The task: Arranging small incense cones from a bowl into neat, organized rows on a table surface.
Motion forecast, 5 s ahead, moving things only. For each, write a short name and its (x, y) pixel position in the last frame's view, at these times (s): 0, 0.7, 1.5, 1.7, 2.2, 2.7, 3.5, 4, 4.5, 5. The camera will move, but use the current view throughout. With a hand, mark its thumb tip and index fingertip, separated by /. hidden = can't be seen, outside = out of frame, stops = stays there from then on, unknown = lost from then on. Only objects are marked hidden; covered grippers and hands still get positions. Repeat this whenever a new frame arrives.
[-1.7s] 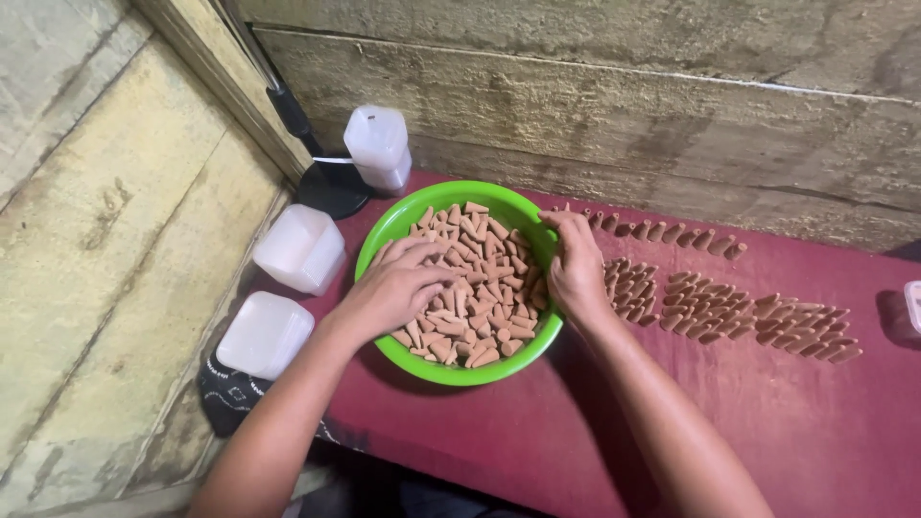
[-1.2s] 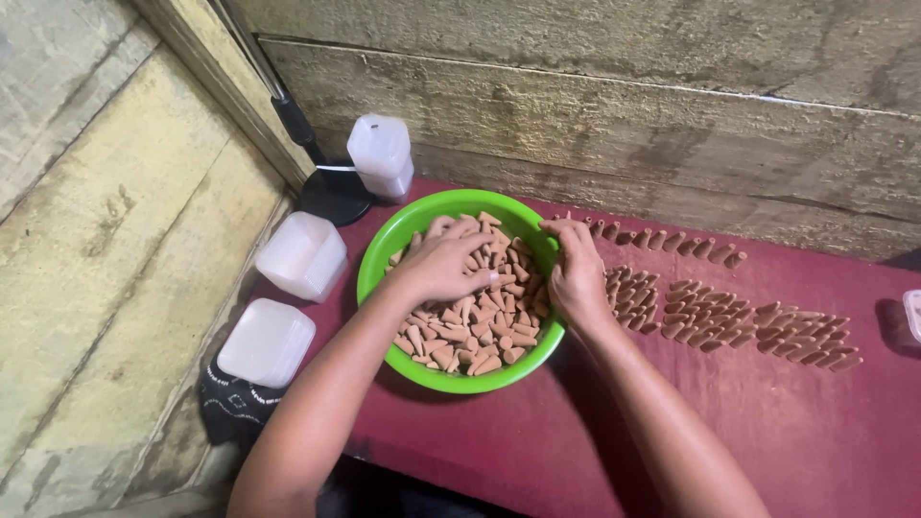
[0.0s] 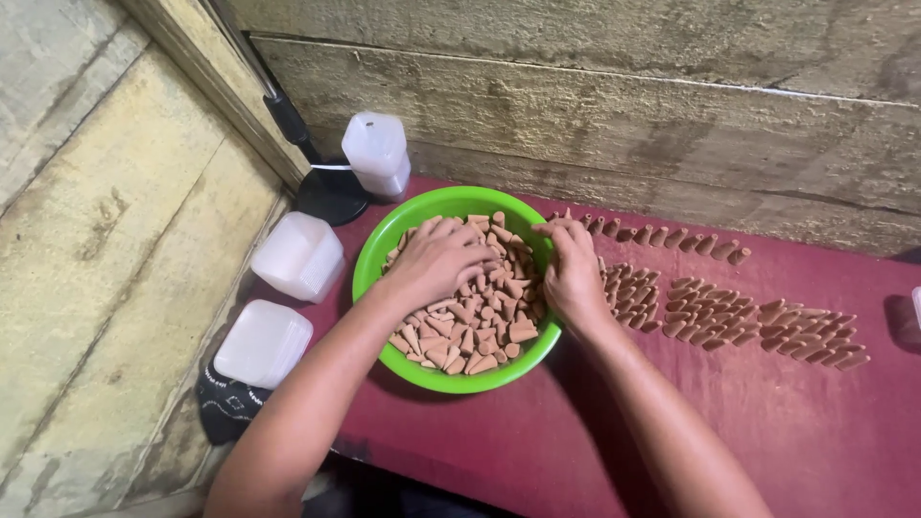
left hand: (482, 273)/(492, 259) (478, 308)/(467, 243) (497, 301)/(510, 290) (491, 284)/(499, 259) (456, 221)/(445, 248) (439, 211)/(469, 202) (455, 259)/(458, 189) (522, 333)/(525, 291) (476, 308)/(482, 279) (503, 336)/(523, 298)

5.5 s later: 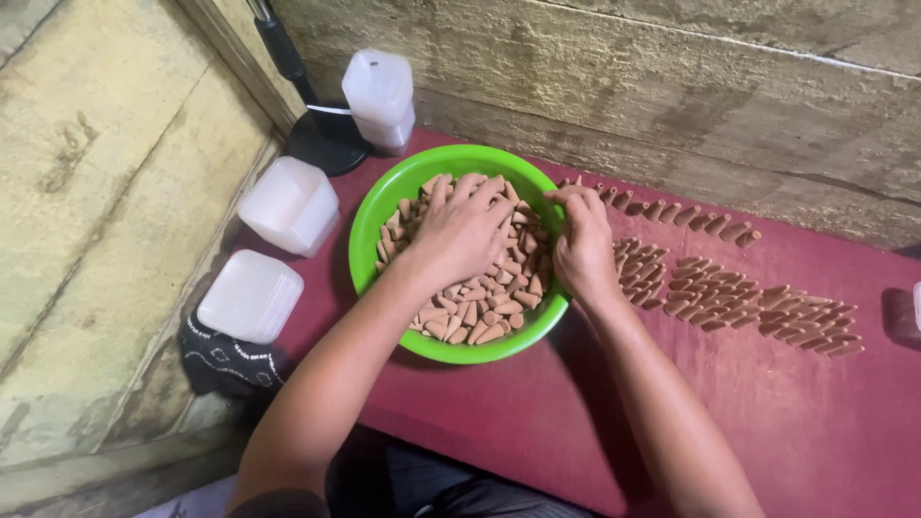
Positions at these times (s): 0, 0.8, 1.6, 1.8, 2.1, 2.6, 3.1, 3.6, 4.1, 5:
left hand: (499, 238)/(502, 220) (466, 232)/(484, 205) (442, 277)/(448, 280) (405, 236)/(425, 221) (377, 213)/(384, 181) (363, 228)/(371, 182) (361, 226)/(368, 186) (361, 226)/(366, 186) (356, 225)/(367, 189) (354, 225)/(367, 188)
right hand: (574, 216)/(546, 198) (575, 215)/(546, 197) (577, 221)/(550, 199) (570, 221)/(548, 200) (484, 231)/(481, 202) (441, 263)/(425, 229) (401, 321)/(372, 280) (470, 237)/(465, 211) (419, 323)/(385, 297) (451, 291)/(467, 232)

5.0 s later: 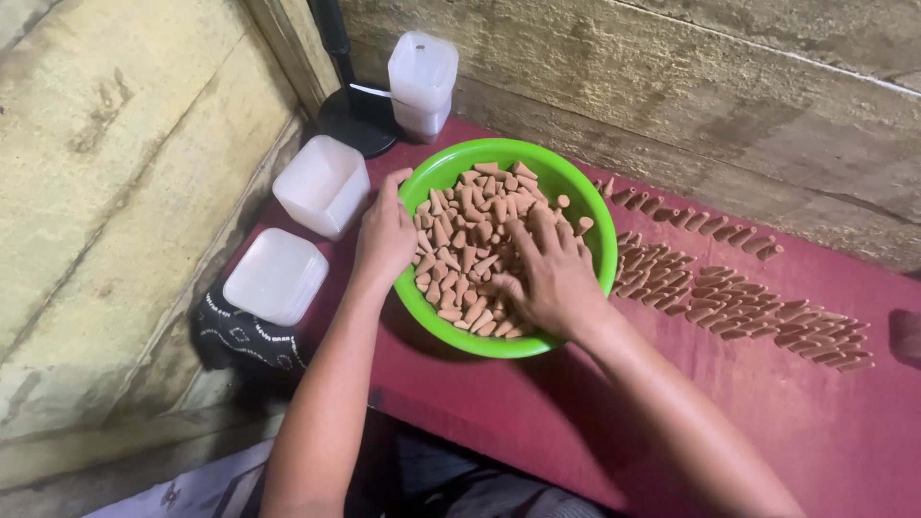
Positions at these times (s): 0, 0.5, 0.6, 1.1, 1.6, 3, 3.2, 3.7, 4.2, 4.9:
left hand: (394, 209)/(410, 173) (396, 206)/(414, 171) (394, 205)/(411, 172) (392, 211)/(406, 175) (395, 215)/(407, 177) (399, 212)/(411, 175) (398, 208)/(411, 173) (400, 207)/(413, 170) (451, 223)/(448, 198) (562, 335)/(541, 294)
right hand: (491, 283)/(508, 225) (464, 289)/(441, 250) (462, 264)/(440, 239) (513, 292)/(522, 230) (469, 319)/(459, 246) (569, 213)/(549, 207) (573, 217)/(553, 214) (571, 218)/(561, 218) stops

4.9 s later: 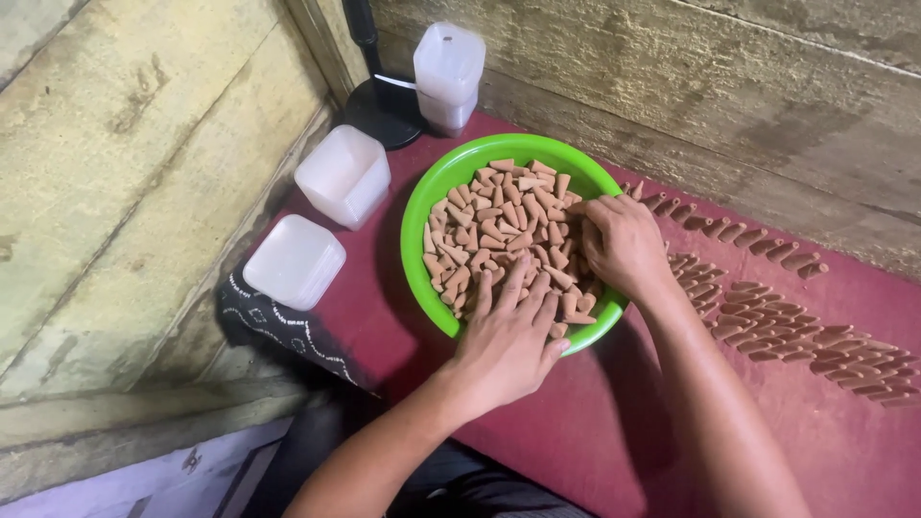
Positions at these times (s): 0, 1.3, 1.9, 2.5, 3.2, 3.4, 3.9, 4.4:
left hand: (568, 341)/(551, 296) (495, 253)/(517, 245) (481, 183)/(486, 169) (420, 212)/(427, 159) (420, 212)/(429, 165) stops
right hand: (584, 224)/(576, 217) (586, 235)/(559, 234) (577, 235)/(564, 230) (511, 243)/(491, 220) (487, 234)/(472, 221) (503, 212)/(493, 195) (501, 261)/(471, 228) (544, 224)/(530, 193)

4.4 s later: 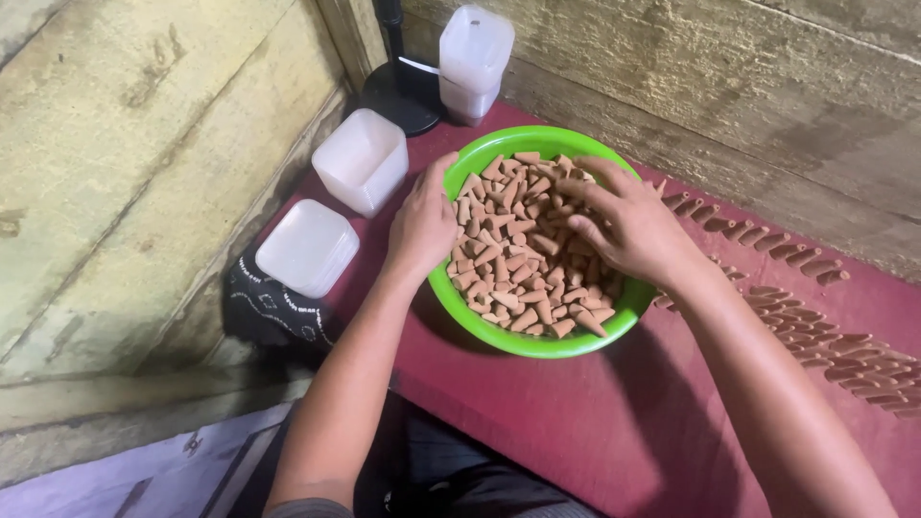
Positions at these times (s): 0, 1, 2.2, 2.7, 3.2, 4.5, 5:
left hand: (441, 197)/(458, 154) (441, 198)/(458, 154) (438, 199)/(454, 153) (437, 200)/(456, 154) (458, 208)/(469, 182) (539, 276)/(524, 278) (540, 191)/(541, 190)
right hand: (570, 221)/(557, 188) (592, 266)/(585, 256) (532, 246)/(560, 200) (485, 295)/(448, 273) (591, 299)/(588, 302) (634, 303)/(607, 315) (620, 308)/(602, 319)

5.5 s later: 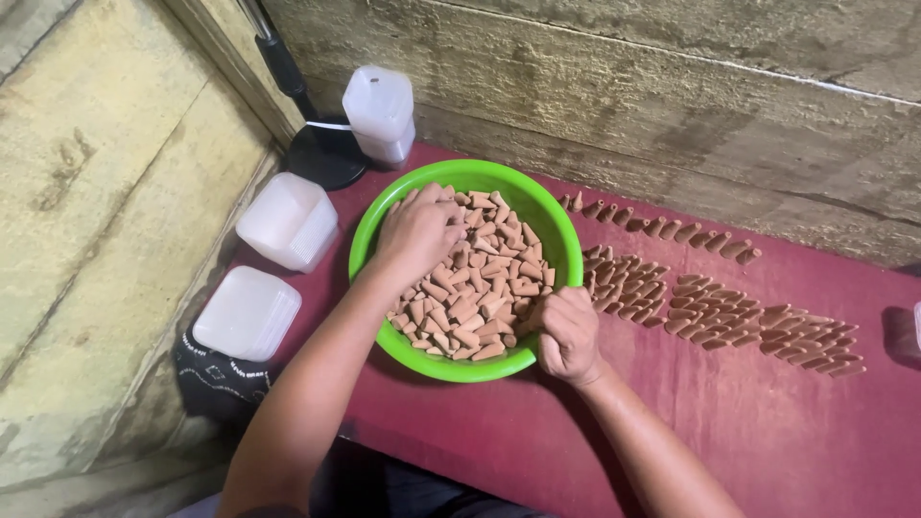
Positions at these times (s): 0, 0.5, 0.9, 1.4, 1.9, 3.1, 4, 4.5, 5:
left hand: (462, 231)/(455, 227) (366, 217)/(376, 209) (376, 221)/(385, 215) (381, 222)/(387, 217) (382, 223)/(388, 217) (378, 220)/(385, 213) (383, 225)/(388, 217) stops
right hand: (543, 325)/(528, 336) (505, 273)/(502, 246) (430, 264)/(437, 228) (493, 292)/(486, 280) (443, 272)/(443, 249) (463, 337)/(448, 282) (476, 224)/(474, 205) (461, 300)/(453, 240) (423, 356)/(405, 278)

